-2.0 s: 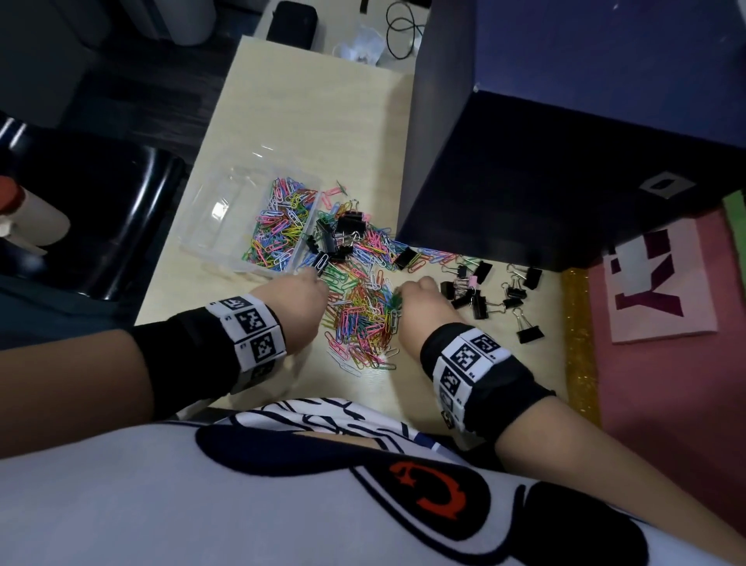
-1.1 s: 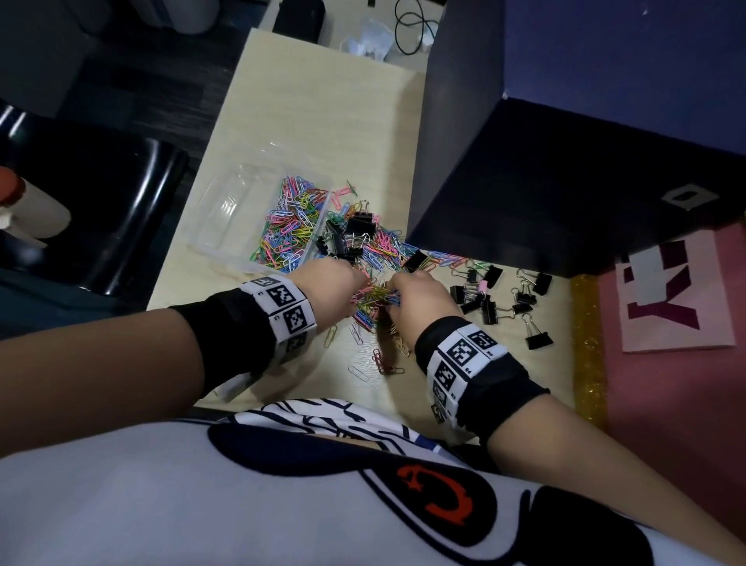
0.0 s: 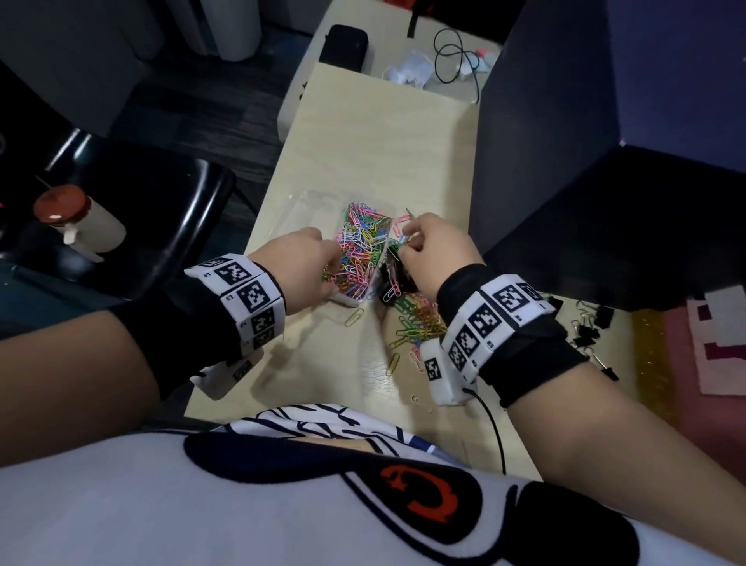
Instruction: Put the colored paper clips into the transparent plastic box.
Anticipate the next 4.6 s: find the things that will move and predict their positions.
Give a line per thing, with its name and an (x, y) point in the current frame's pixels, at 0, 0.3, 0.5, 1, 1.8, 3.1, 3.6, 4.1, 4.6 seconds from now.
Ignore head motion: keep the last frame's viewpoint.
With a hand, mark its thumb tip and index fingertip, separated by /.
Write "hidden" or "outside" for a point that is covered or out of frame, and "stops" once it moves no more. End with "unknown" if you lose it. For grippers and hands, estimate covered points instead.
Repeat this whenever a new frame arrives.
pile of colored paper clips: (417, 321) (417, 321) (436, 359) (445, 353) (435, 335) (427, 351) stops
left hand: (338, 288)/(335, 270) (354, 284)/(357, 277) (389, 346)/(403, 310) (404, 383)/(413, 318) (425, 322)/(419, 300) (372, 275)/(377, 258) (364, 238)/(354, 236) (401, 330)/(404, 325) (429, 309)/(444, 291)
right hand: (405, 242)/(402, 229) (449, 329)/(423, 301) (458, 342)/(432, 317) (439, 380)/(465, 311) (463, 317)/(458, 309) (404, 293)/(396, 290) (440, 297)/(430, 295) (486, 332)/(469, 318) (470, 307)/(468, 284)

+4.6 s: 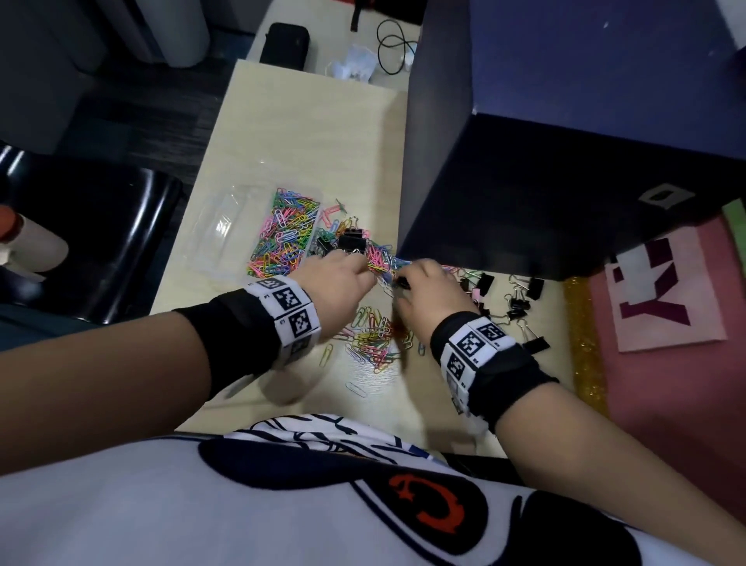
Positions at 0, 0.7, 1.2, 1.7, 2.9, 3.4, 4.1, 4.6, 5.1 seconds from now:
pile of colored paper clips: (373, 338) (373, 338) (384, 339) (396, 343) (393, 345) (397, 338) (377, 331) stops
black binder clip: (402, 282) (478, 283) hidden hidden hidden hidden hidden hidden hidden
large black binder clip: (352, 242) (357, 250) (358, 253) (358, 253) (358, 253) (358, 253) (354, 252) (363, 275) (402, 272)
left hand: (356, 295)/(373, 276) (393, 300)/(398, 269) (398, 305)/(405, 281) (410, 324)/(436, 295) (408, 320)/(433, 288) (396, 343)/(411, 314) (319, 298)/(334, 279) (307, 303)/(316, 295) (329, 299)/(326, 281)
right hand: (399, 290)/(399, 268) (477, 292)/(491, 279) (431, 316)/(414, 280) (471, 307)/(481, 286) (451, 312)/(445, 282) (456, 305)/(443, 289) (391, 279)/(363, 252) (381, 288)/(356, 259) (390, 281)/(399, 252)

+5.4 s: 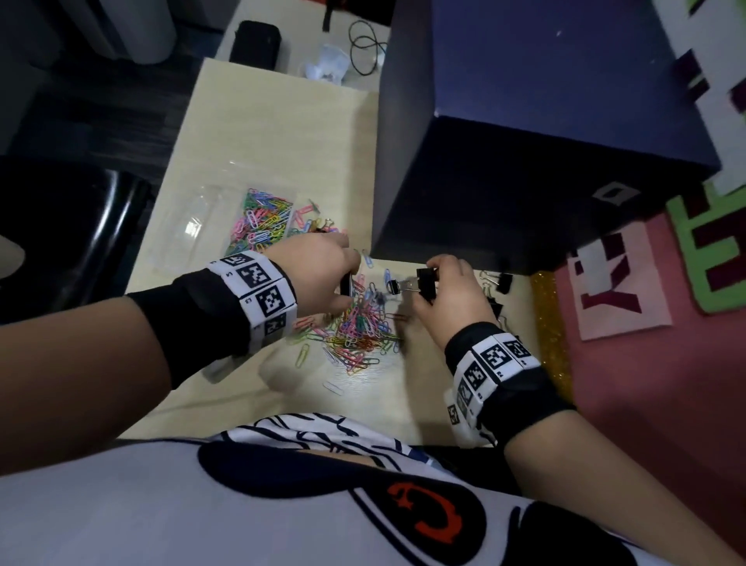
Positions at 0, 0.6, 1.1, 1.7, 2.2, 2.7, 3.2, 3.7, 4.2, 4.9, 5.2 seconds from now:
transparent plastic box: (227, 222) (227, 222) (227, 222) (227, 222) (227, 222) (232, 231) (251, 221) stops
pile of colored paper clips: (358, 330) (358, 330) (339, 312) (346, 310) (334, 315) (334, 315) (334, 315) (354, 321) (345, 319) (339, 327) (339, 327)
handful of colored paper clips: hidden hidden (360, 324) (376, 295) (310, 245) (263, 218) (271, 221) (271, 221) (271, 221) hidden hidden
large black binder clip: (427, 282) (503, 277) stops
left hand: (355, 298)/(352, 269) (353, 329)/(356, 296) (299, 341)/(312, 316) (315, 307)/(321, 310) (230, 247)/(223, 226) (210, 248)/(216, 246) (245, 244)/(258, 228) (329, 355)/(339, 291) (325, 309)/(327, 304) (247, 234)/(249, 222) (246, 244)/(254, 226)
right hand: (417, 291)/(431, 263) (423, 306)/(427, 280) (348, 339)/(353, 307) (366, 302)/(373, 292) (302, 251)/(311, 246) (279, 221)/(277, 213) (372, 297)/(340, 274) (346, 352)/(381, 293) (370, 309)/(355, 299) (276, 218)/(278, 207) (319, 221)/(317, 212)

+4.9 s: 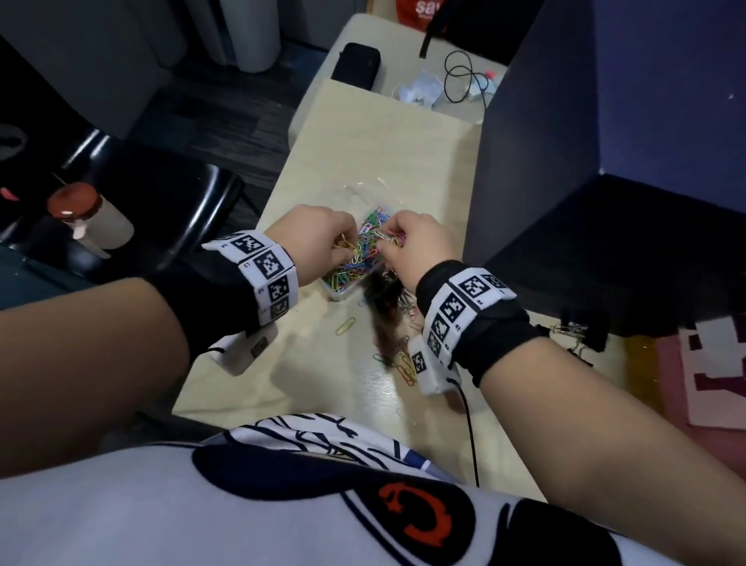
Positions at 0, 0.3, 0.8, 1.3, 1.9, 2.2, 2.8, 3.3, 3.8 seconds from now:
black binder clip: (393, 290) (393, 290) (393, 290) (397, 315) (457, 308) (503, 331) hidden hidden hidden
small black binder clip: (419, 261) (419, 261) (419, 261) (419, 261) (419, 261) (419, 261) (419, 261) (405, 294) (403, 302)
left hand: (353, 251)/(354, 239) (349, 261)/(357, 243) (356, 329)/(372, 320) (329, 336)/(352, 335) (361, 335)/(391, 324) (373, 330)/(393, 320) (359, 341)/(381, 324) (343, 339)/(363, 327) (377, 343)/(374, 327)
right hand: (380, 240)/(382, 229) (419, 248)/(415, 238) (441, 339)/(426, 318) (410, 311)/(410, 296) (448, 305)/(452, 298) (519, 335)/(520, 319) (448, 323)/(427, 301) (443, 294)/(423, 277) (460, 308)/(450, 301)

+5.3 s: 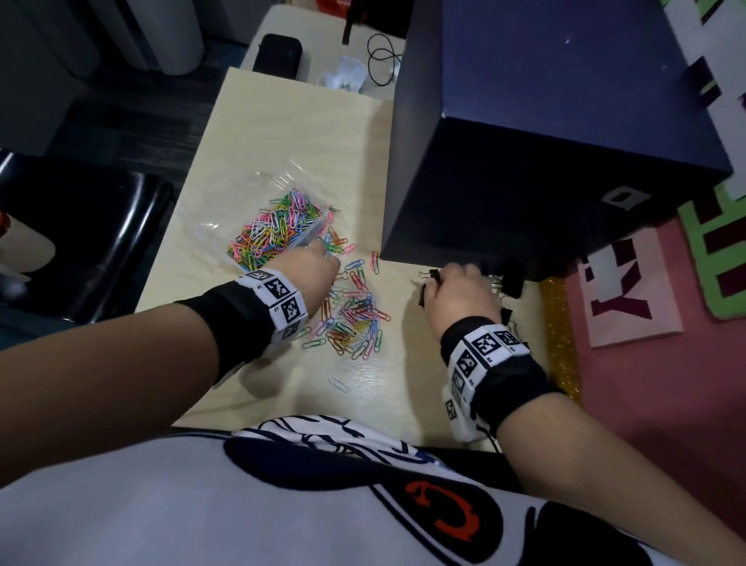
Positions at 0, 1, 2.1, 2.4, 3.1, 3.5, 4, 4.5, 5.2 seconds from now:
black binder clip: hidden (290, 264) (426, 288) (431, 298) (461, 293) hidden hidden hidden hidden
black binder clip: hidden (263, 274) (361, 278) (389, 272) (429, 298) (428, 297) (428, 297) hidden hidden
left hand: (315, 281)/(323, 270) (269, 277)/(272, 260) (362, 280)/(372, 260) (393, 276)/(398, 265) (397, 303)/(416, 299) (373, 317)/(384, 316) (364, 326)/(372, 324) (343, 304)/(344, 275) (229, 261)/(231, 245)
right hand: (433, 276)/(443, 274) (302, 265)/(280, 246) (413, 286)/(413, 279) (430, 303)/(426, 292) (485, 299)/(474, 274) (479, 293)/(462, 274) (477, 287)/(476, 276) (393, 275)/(394, 272) (346, 239)/(330, 214)

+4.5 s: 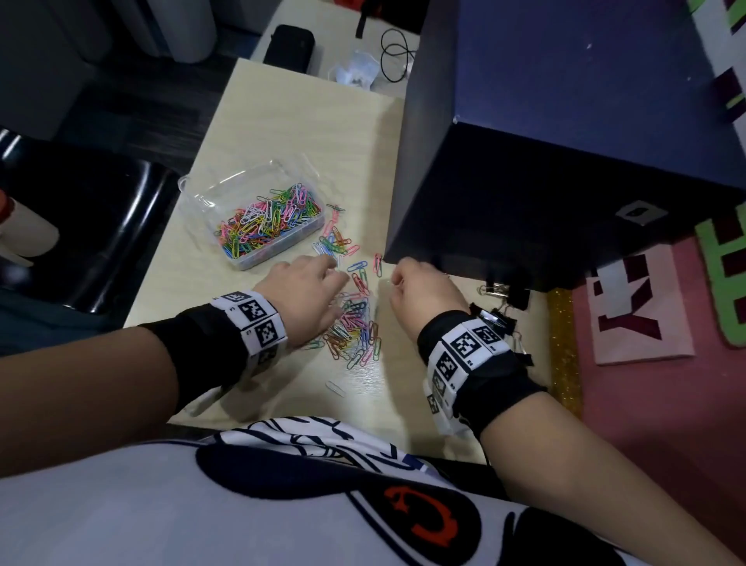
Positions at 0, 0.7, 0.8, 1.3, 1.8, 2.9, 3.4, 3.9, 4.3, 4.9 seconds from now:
transparent plastic box: (256, 211) (259, 208) (260, 207) (283, 208) (293, 214) stops
pile of colored paper clips: (352, 333) (352, 333) (352, 333) (339, 321) (331, 317) (344, 325) (336, 320) (338, 318) (338, 318) (332, 315)
left hand: (343, 307)/(346, 277) (229, 258)/(233, 242) (222, 261)/(233, 249) (234, 257)/(247, 244) (246, 251)/(245, 244) (272, 338)/(295, 269) (258, 350)/(288, 283) (279, 364)/(296, 287) (280, 363)/(300, 294) (291, 327)/(299, 282)
right hand: (396, 280)/(397, 276) (350, 240)/(334, 213) (348, 242)/(330, 222) (338, 287)/(324, 261) (327, 275)/(322, 253) (356, 367)/(376, 323) (331, 379)/(367, 312) (354, 415)/(381, 313) (335, 377)/(390, 300) (359, 327)/(363, 304)

